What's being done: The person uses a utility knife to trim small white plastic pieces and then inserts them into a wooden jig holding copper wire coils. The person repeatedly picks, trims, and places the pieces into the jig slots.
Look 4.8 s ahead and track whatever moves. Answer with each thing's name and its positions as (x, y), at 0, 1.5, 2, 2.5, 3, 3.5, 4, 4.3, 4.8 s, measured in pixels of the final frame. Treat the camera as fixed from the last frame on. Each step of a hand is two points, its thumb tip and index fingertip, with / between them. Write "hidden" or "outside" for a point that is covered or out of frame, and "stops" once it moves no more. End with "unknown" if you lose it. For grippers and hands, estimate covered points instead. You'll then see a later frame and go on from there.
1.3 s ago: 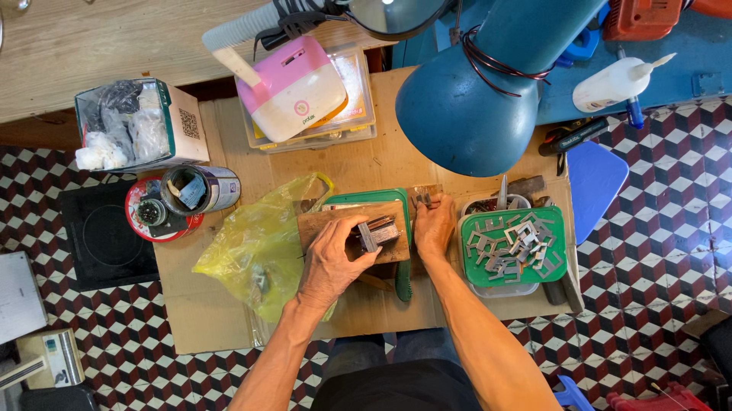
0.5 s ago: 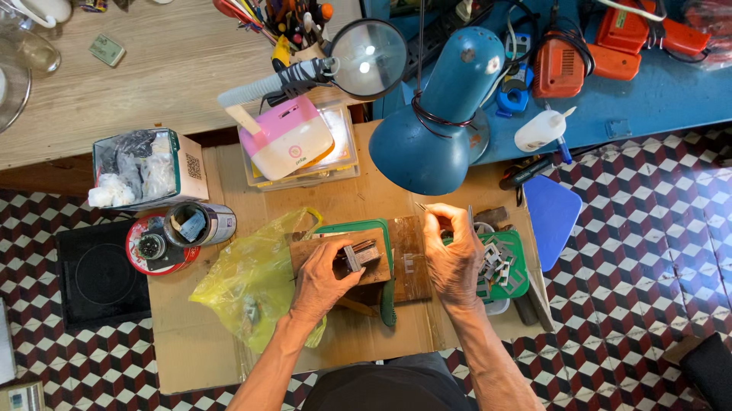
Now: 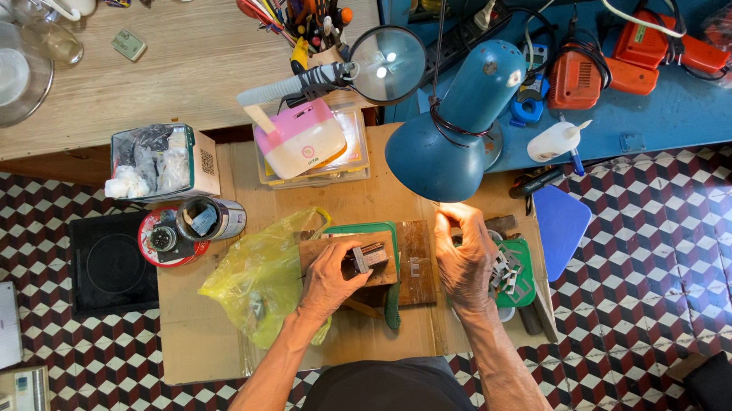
thin E-shaped metal lamination: (437, 205) (387, 246) (380, 246) (377, 248) (375, 249) hidden hidden hidden hidden
right hand: (442, 217)/(447, 209) (394, 229)/(391, 227) (375, 229)/(376, 232) (372, 232)/(371, 235) (364, 229)/(366, 231) (364, 243)/(366, 234) (370, 249)/(364, 243) (364, 242)/(365, 244) (363, 243)/(366, 245)

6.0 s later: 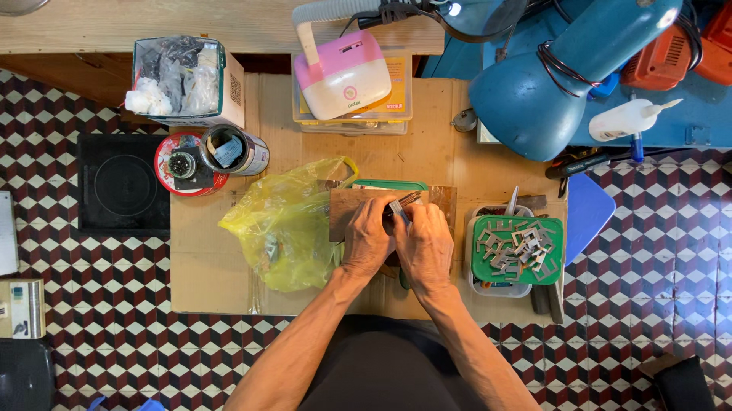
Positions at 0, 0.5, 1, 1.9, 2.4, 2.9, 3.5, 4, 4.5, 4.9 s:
left hand: (395, 219)/(391, 198) (396, 219)/(389, 199) (396, 220)/(391, 196) (398, 230)/(398, 198) (398, 232)/(399, 200) (400, 230)/(398, 201) (399, 223)/(395, 196) (397, 223)/(393, 195) (399, 230)/(393, 200) (402, 232)/(396, 203)
right hand: (396, 219)/(405, 212) (396, 218)/(404, 214) (395, 216)/(405, 213) (419, 230)/(406, 195) (420, 227)/(406, 195) (420, 226)/(411, 192) (394, 221)/(408, 219) (395, 220)/(408, 221) (415, 249)/(438, 235) (456, 323)/(470, 317)

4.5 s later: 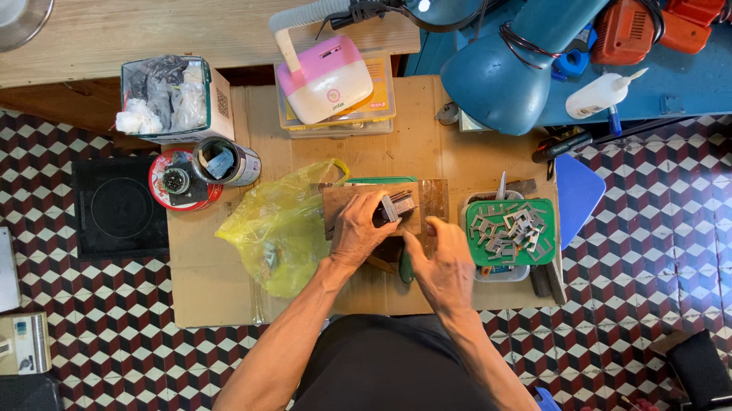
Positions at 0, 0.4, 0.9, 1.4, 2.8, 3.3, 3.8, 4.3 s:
left hand: (394, 223)/(385, 194) (396, 225)/(387, 197) (395, 227)/(387, 197) (389, 219)/(387, 192) (401, 210)/(392, 195) (401, 226)/(387, 195) (391, 208)/(385, 204) (392, 208)/(385, 205)
right hand: (410, 238)/(431, 223) (460, 311)/(474, 304) (426, 286)/(432, 277) (387, 219)/(398, 213) (403, 213)/(409, 202) (401, 215)/(406, 202) (407, 217)/(411, 201) (409, 216)/(412, 204)

